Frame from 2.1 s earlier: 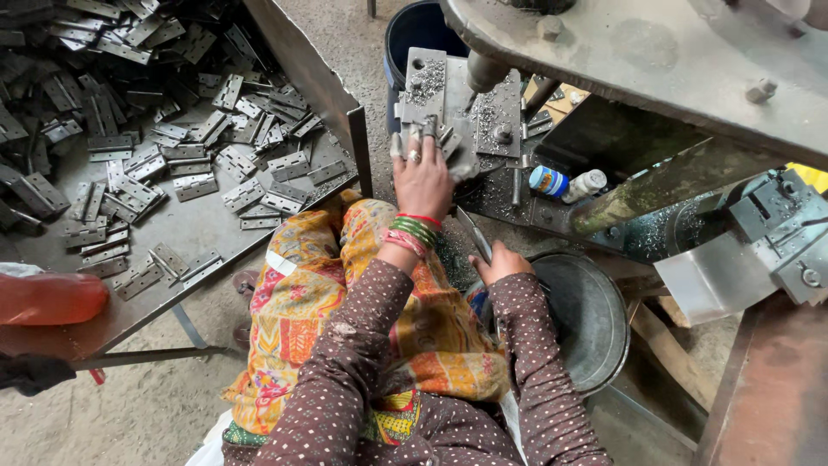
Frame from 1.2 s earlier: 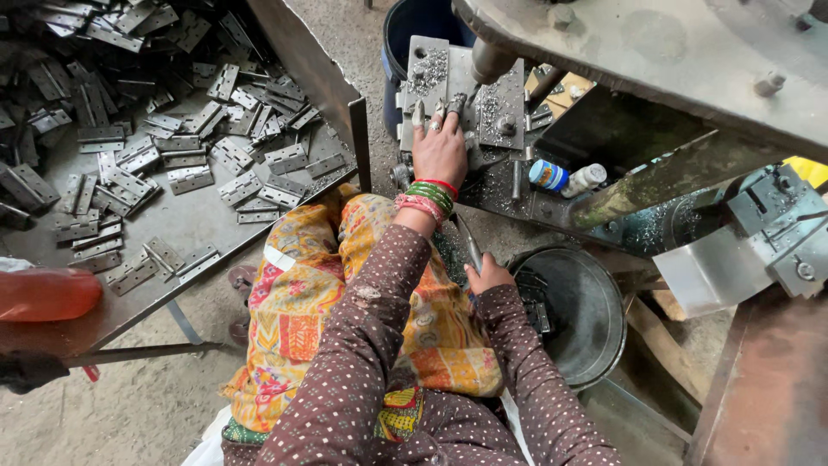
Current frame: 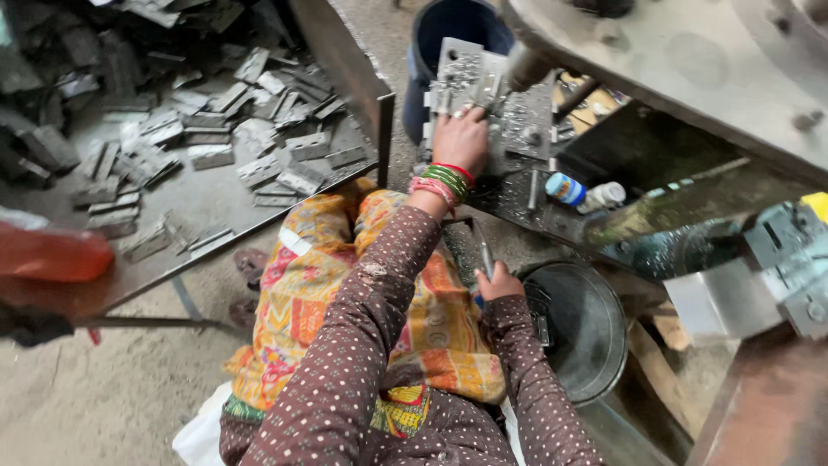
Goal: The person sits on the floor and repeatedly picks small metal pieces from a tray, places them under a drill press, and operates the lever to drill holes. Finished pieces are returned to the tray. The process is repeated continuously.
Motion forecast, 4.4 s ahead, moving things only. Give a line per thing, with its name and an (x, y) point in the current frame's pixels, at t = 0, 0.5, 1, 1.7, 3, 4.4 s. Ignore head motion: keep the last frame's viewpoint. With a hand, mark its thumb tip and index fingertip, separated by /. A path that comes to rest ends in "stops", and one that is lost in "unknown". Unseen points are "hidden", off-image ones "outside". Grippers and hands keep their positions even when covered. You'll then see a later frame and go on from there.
steel drill press lever: (483, 251) (514, 233) (530, 246) (519, 235) (486, 245) (480, 251)
small steel hinge: (259, 171) (262, 172) (263, 170) (307, 143) (479, 120) (483, 97)
left hand: (481, 134)/(481, 132) (285, 179)/(280, 169) (279, 177)/(279, 169) (316, 163)/(314, 136) (480, 150)/(477, 150) (480, 122)/(480, 128)
right hand: (477, 271)/(495, 270) (507, 260)/(532, 265) (524, 271)/(543, 274) (512, 261)/(537, 261) (480, 266)/(500, 265) (477, 271)/(491, 272)

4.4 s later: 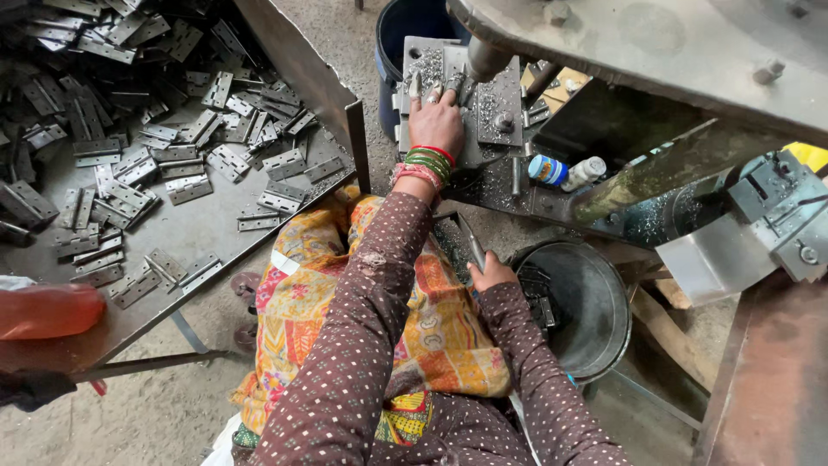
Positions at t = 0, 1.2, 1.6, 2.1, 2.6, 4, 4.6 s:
steel drill press lever: (472, 243) (478, 229) (480, 228) (477, 231) (470, 241) (489, 230) (521, 227)
small steel hinge: (450, 91) (435, 130) (450, 119) (450, 111) (450, 113) (457, 83) (457, 83)
left hand: (452, 116)/(453, 120) (448, 154)/(427, 129) (457, 142)/(452, 135) (453, 135)/(452, 127) (454, 138)/(452, 133) (379, 165)/(373, 146) (212, 177)/(177, 174)
right hand: (472, 263)/(486, 262) (473, 251)/(497, 248) (474, 250)/(499, 248) (471, 258)/(491, 256) (467, 261)/(484, 260) (486, 257)/(504, 256) (516, 253)/(540, 261)

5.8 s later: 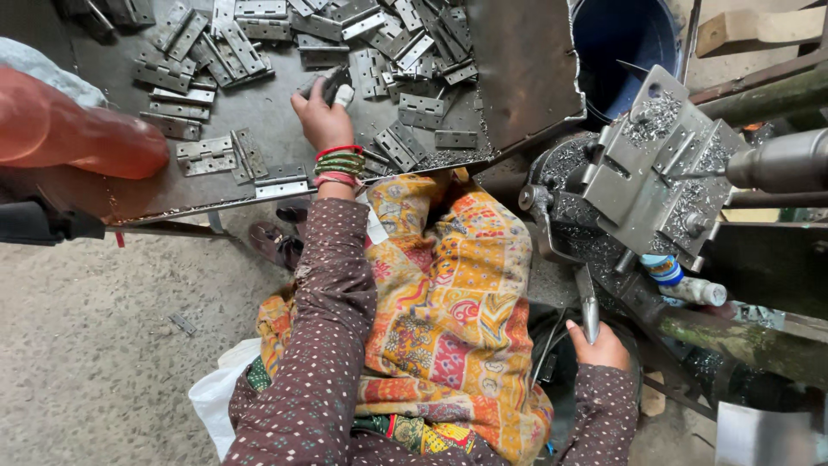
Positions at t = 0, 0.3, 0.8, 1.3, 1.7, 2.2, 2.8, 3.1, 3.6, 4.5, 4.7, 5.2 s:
steel drill press lever: (587, 303) (577, 295) (560, 274) (554, 270) (554, 273) (554, 269) (555, 269) (535, 275) (538, 278) (549, 275) stops
small steel hinge: (681, 154) (681, 154) (681, 154) (681, 154) (681, 154) (681, 154) (684, 126) (700, 117) (702, 108) hidden hidden hidden
small steel hinge: (327, 85) (370, 90) (492, 153) (625, 188) (621, 197) (627, 168) (632, 149) (637, 146) (644, 130) (640, 146) (614, 203) (644, 169)
left hand: (341, 93)/(325, 77) (372, 89)/(363, 78) (472, 147)/(472, 125) (579, 191)/(608, 168) (586, 214)/(588, 197) (601, 185)/(599, 175) (608, 174)/(603, 167) (608, 169)/(603, 165) (612, 152)/(609, 152) (606, 163)/(602, 160) (579, 217)/(583, 204) (614, 190)/(624, 175)
right hand: (569, 323)/(585, 338) (560, 314)/(575, 325) (543, 295)/(561, 306) (537, 291)/(555, 298) (536, 291)/(555, 300) (538, 289)/(556, 300) (536, 291)/(552, 301) (521, 294)/(534, 300) (526, 296)/(537, 306) (535, 294)/(547, 301) (549, 289)/(566, 289) (543, 288)/(565, 287)

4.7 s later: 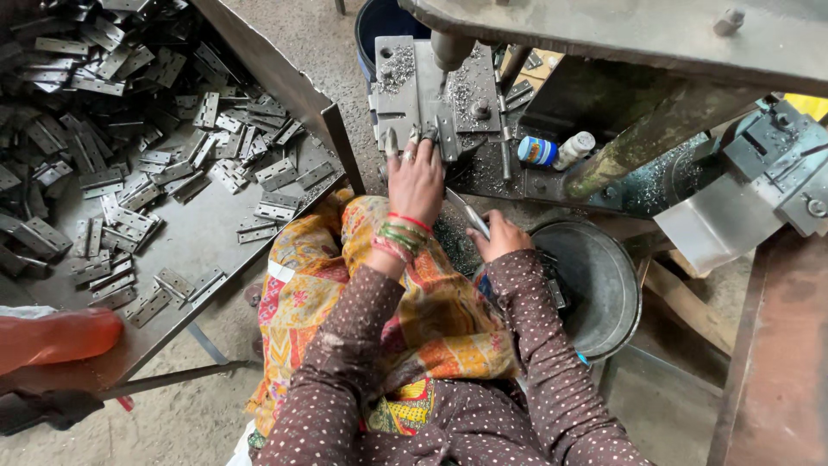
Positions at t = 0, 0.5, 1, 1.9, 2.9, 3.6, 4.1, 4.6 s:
steel drill press lever: (470, 216) (468, 216) (468, 214) (472, 222) (468, 229) (473, 233) (495, 218) (506, 227)
small steel hinge: (437, 136) (414, 102) (435, 136) (429, 103) (433, 92) (429, 85) (431, 74) (431, 74)
left hand: (435, 163)/(433, 152) (424, 129)/(419, 114) (434, 160)/(428, 138) (435, 128)/(434, 122) (432, 121)/(432, 118) (435, 114)/(436, 118) (304, 179)/(292, 161) (281, 169)/(282, 155)
right hand: (470, 229)/(486, 220) (467, 232)/(486, 220) (467, 239)/(489, 228) (470, 246)/(490, 240) (467, 248)/(484, 244) (472, 253)/(488, 253) (493, 242)/(516, 237) (503, 249)/(523, 245)

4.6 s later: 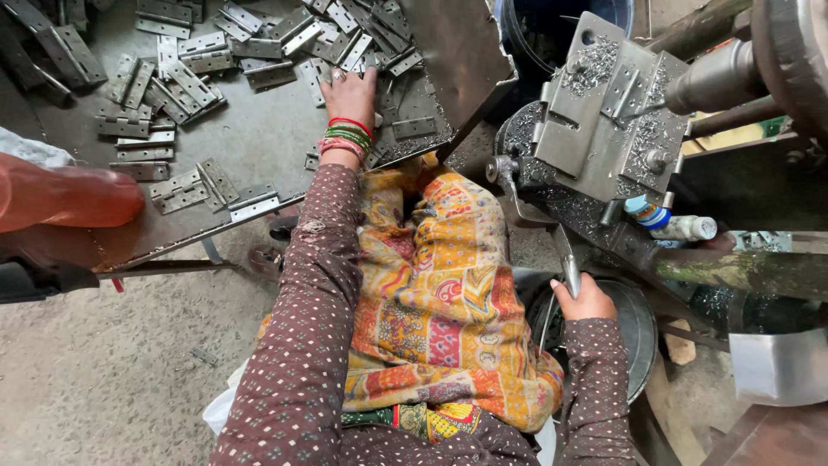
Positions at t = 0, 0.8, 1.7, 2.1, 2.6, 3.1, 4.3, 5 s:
steel drill press lever: (567, 261) (545, 243) (547, 236) (527, 245) (542, 234) stops
small steel hinge: (625, 95) (625, 95) (625, 95) (625, 95) (633, 64) (643, 52) hidden hidden
small steel hinge: (349, 75) (458, 62) (575, 136) (585, 113) (589, 97) (592, 91) (582, 186) (572, 147)
left hand: (364, 89)/(372, 73) (455, 83)/(442, 61) (560, 166)/(562, 148) (572, 136)/(569, 127) (576, 127)/(569, 121) (568, 130)/(564, 128) (556, 179)/(563, 163) (541, 161)/(547, 129)
right hand: (554, 283)/(572, 286) (535, 265)/(556, 269) (530, 258)/(556, 261) (521, 264)/(535, 268) (529, 258)/(548, 263) (524, 260)/(544, 265) (528, 256)/(551, 258) (526, 256)/(549, 259)

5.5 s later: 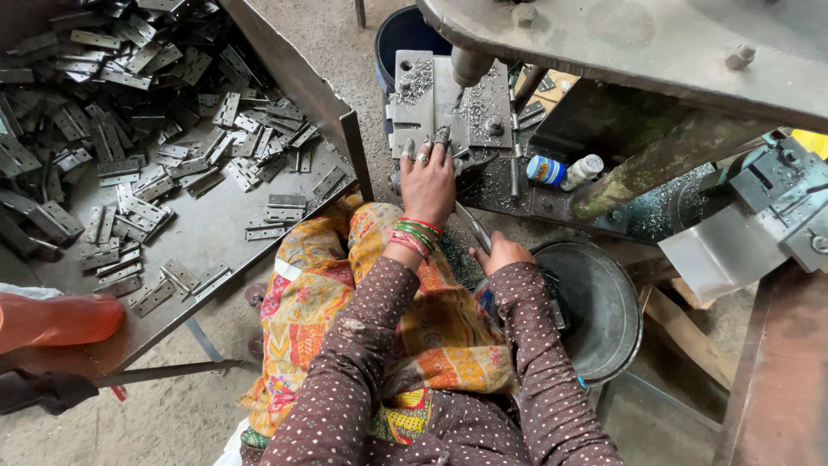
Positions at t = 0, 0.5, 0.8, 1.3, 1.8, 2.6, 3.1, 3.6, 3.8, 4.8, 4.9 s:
steel drill press lever: (476, 229) (476, 232) (475, 229) (476, 232) (470, 245) (472, 246) (473, 246) (493, 228) (503, 227) (550, 259) (545, 255)
small steel hinge: (448, 145) (456, 171) (448, 142) (450, 137) (447, 120) (446, 114) (444, 97) stops
left hand: (446, 166)/(445, 157) (450, 191)/(461, 170) (448, 163)/(449, 141) (453, 166)/(449, 158) (446, 145)/(445, 138) (445, 143)/(444, 138) (446, 129)/(447, 130) (316, 199)/(297, 194) (286, 206)/(261, 202) (295, 145)/(283, 133) (295, 156)/(284, 142)
right hand: (471, 250)/(496, 248) (470, 251)/(496, 247) (471, 251)/(496, 249) (471, 251)/(496, 249) (469, 261)/(486, 260) (469, 264)/(486, 263) (472, 265)/(487, 264) (494, 257)/(520, 248) (503, 254)/(530, 246) (550, 283)/(573, 279) (545, 279)/(568, 276)

